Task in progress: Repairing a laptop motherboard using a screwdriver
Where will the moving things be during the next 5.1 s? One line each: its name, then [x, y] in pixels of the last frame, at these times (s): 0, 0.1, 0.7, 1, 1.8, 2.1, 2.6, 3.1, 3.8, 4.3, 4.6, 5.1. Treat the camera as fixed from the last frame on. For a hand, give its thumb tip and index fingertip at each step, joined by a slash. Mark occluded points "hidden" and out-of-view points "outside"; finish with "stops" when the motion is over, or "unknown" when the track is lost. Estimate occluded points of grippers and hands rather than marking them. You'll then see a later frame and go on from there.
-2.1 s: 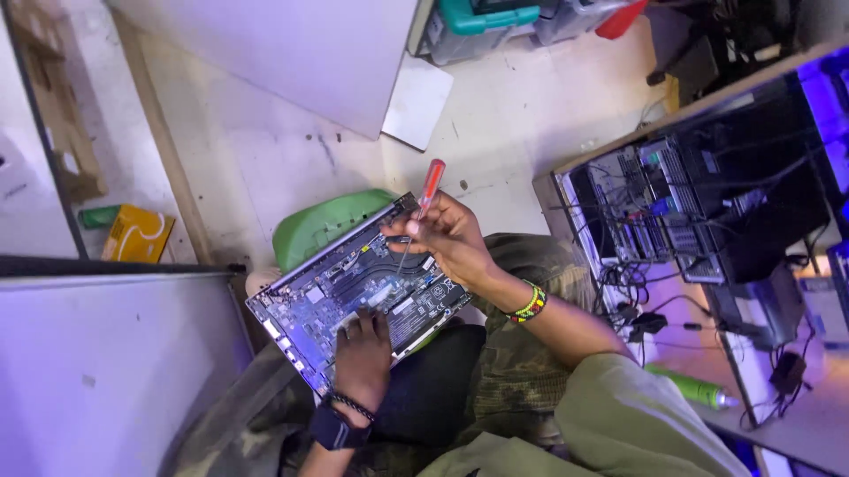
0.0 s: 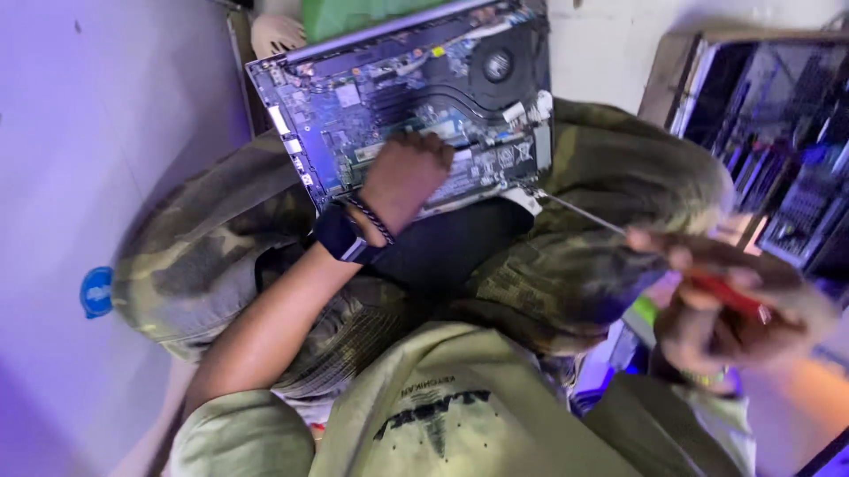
red-handled screwdriver: [663, 256] [660, 258] [591, 216] [583, 204] [571, 227] [560, 212] [585, 226] [501, 123] [506, 116] [502, 114] [499, 128] [501, 151]
open laptop with exposed motherboard: [409, 113] [404, 127] [410, 132] [411, 133] [414, 129] [416, 123] [428, 127] [412, 112] [417, 119] stops
left hand: [428, 159]/[430, 154] [433, 171]/[434, 163] [438, 168]/[435, 161] [436, 168]/[436, 160] [436, 169]/[437, 159] [435, 168]/[436, 157] [331, 79]/[339, 69] [383, 81]/[376, 82] [396, 89]/[388, 94] stops
right hand: [696, 295]/[678, 264] [682, 310]/[730, 274] [623, 247]/[653, 226] [607, 224]/[638, 212] [581, 241]/[605, 245] [581, 240]/[581, 253] [581, 228]/[621, 221] [514, 112]/[540, 119] [507, 107]/[540, 105] [501, 109]/[537, 105] [497, 132]/[520, 126] [477, 131]/[510, 144]

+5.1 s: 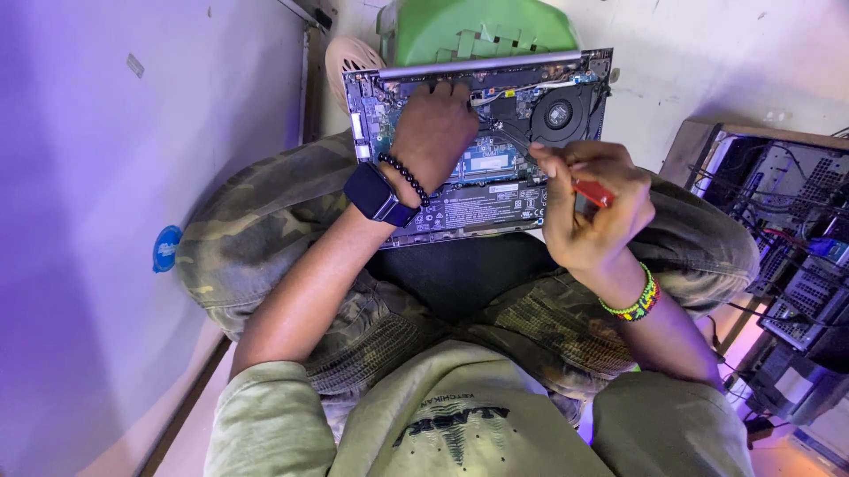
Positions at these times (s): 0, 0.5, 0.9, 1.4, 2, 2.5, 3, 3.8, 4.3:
red-handled screwdriver: [568, 178] [554, 167] [557, 159] [545, 150] [531, 146] hidden hidden hidden [456, 135]
open laptop with exposed motherboard: [475, 148] [462, 183] stops
left hand: [457, 122]/[453, 123] [483, 154]/[500, 145] [469, 143]/[487, 141] [468, 149]/[487, 138] [468, 149]/[474, 140] [460, 156]/[461, 146] [454, 143]/[454, 154] [460, 151]/[458, 142] [435, 132]/[439, 116]
right hand: [547, 158]/[578, 171] [531, 143]/[557, 152] [553, 171]/[550, 147] [567, 141]/[549, 144] [535, 139]/[532, 143] [519, 152]/[555, 172] [493, 162]/[484, 130] [483, 157]/[473, 164] [491, 156]/[485, 124]

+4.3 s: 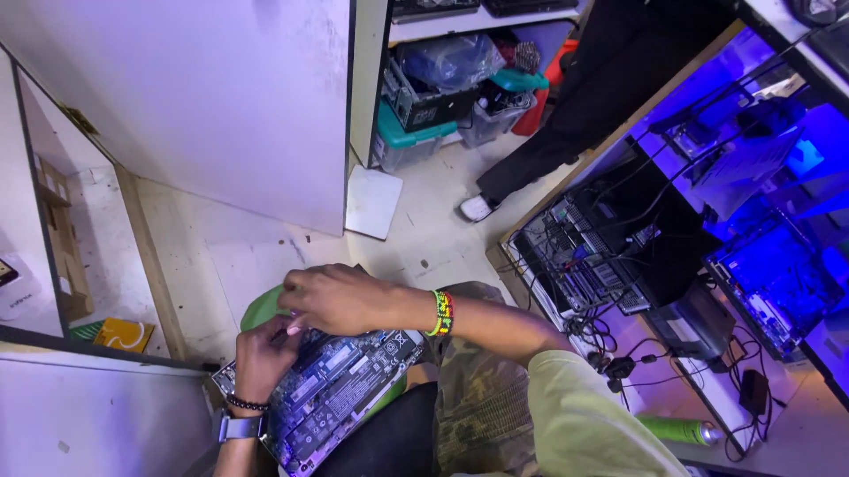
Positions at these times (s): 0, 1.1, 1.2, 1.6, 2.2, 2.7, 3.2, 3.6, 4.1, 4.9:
red-handled screwdriver: [295, 325] [300, 306] [299, 304] [273, 276] [179, 283] [192, 287] [186, 285] [189, 282] [184, 279] [183, 279]
left hand: [297, 331]/[293, 321] [309, 314]/[298, 316] [309, 313]/[298, 317] [288, 296]/[285, 294] [200, 306]/[196, 293] [201, 319]/[196, 303] [199, 321]/[191, 302] [199, 317]/[194, 301] [189, 308]/[189, 301] [187, 306]/[189, 298]
right hand: [298, 322]/[285, 309] [249, 265]/[239, 259] [243, 263]/[234, 258] [240, 227]/[231, 219] [52, 238]/[20, 229] [80, 246]/[76, 236] [84, 236]/[66, 228] [41, 205]/[42, 203] [35, 206]/[36, 205] [27, 223]/[31, 222]

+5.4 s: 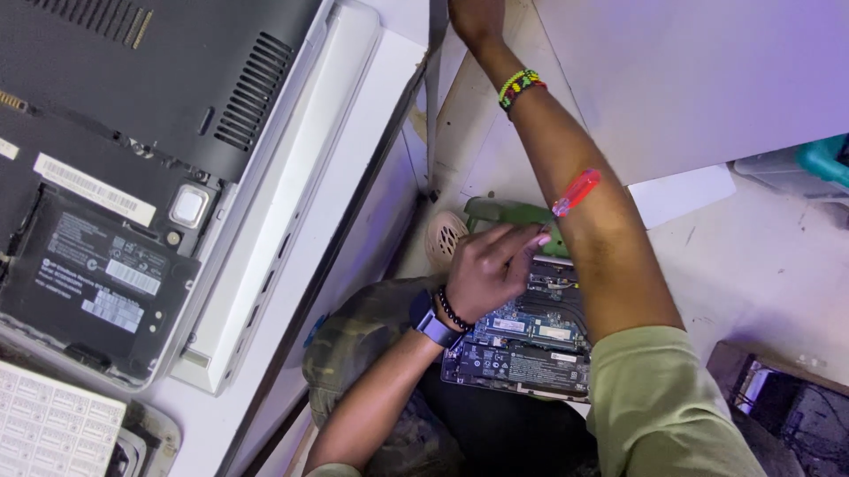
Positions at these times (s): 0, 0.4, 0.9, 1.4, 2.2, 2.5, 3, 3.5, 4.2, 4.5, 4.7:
red-handled screwdriver: [560, 211] [578, 221] [759, 335] [715, 390] [686, 355] [686, 354] [668, 348] [643, 339] [649, 343] [650, 341] [632, 324]
left hand: [533, 236]/[543, 231] [556, 262]/[562, 254] [603, 325]/[598, 323] [540, 284]/[540, 281] [545, 281]/[542, 283] [546, 280]/[540, 283] [567, 289]/[572, 286] [581, 313]/[595, 314] [572, 306]/[594, 311] [594, 316]/[610, 319] [598, 316]/[598, 312]
right hand: [444, 1]/[444, 3] [641, 182]/[595, 163] [737, 334]/[751, 310] [705, 368]/[740, 384] [683, 346]/[704, 351] [681, 344]/[702, 348] [653, 338]/[661, 348] [625, 361]/[646, 347] [679, 369]/[681, 381] [641, 375]/[673, 377] [651, 390]/[713, 381]

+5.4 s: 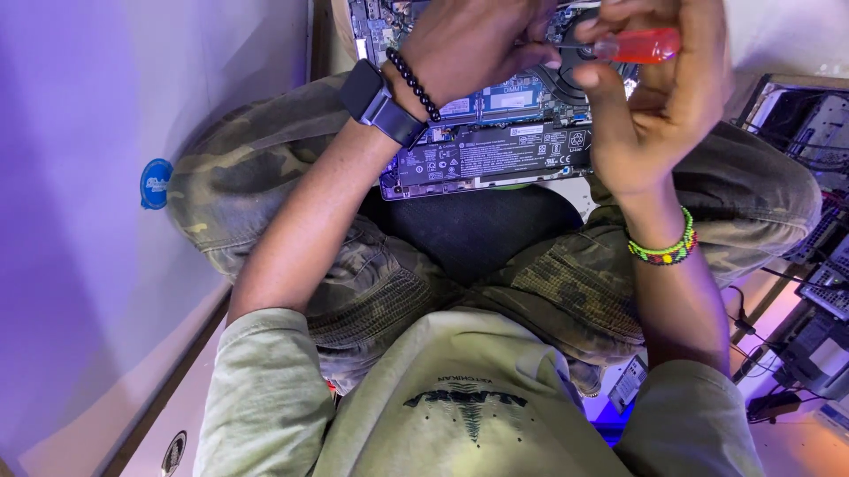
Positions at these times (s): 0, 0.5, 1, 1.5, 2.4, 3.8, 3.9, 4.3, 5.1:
red-handled screwdriver: [600, 48] [653, 59] [608, 71] [600, 77] [585, 96] [605, 84] [612, 78] [605, 77] [607, 111]
left hand: [550, 56]/[528, 32] [526, 54]/[540, 46] [502, 66]/[527, 62] [506, 68]/[526, 64] [503, 68]/[526, 64] [510, 71]/[529, 79] [509, 69]/[528, 75] [512, 69]/[526, 71] [510, 88]/[532, 96]
right hand: [563, 59]/outside [666, 54]/[749, 5] [624, 64]/[674, 33] [620, 73]/[667, 44] [600, 88]/[629, 74] [614, 74]/[672, 56] [621, 69]/[690, 48] [618, 64]/[682, 47] [629, 126]/[629, 100]

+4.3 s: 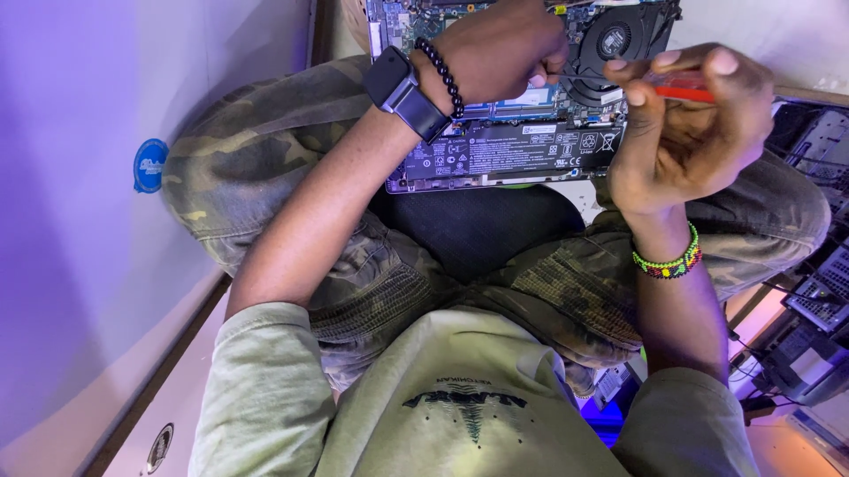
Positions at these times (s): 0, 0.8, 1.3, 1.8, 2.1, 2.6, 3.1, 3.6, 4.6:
red-handled screwdriver: [637, 82] [636, 116] [604, 113] [607, 100] [654, 121] [608, 110] [604, 113] [627, 89] [602, 78]
left hand: [531, 71]/[545, 74] [526, 90]/[549, 100] [527, 104]/[535, 99] [530, 120]/[530, 108] [535, 116]/[541, 102] [542, 115]/[560, 96] [564, 116]/[584, 128] [579, 90]/[604, 96] [567, 97]/[577, 84]
right hand: [648, 70]/[722, 55] [658, 133]/[659, 107] [643, 105]/[615, 129] [607, 104]/[613, 124] [628, 113]/[640, 101] [640, 107]/[620, 130] [645, 133]/[623, 142] [650, 82]/[705, 62] [623, 93]/[646, 6]

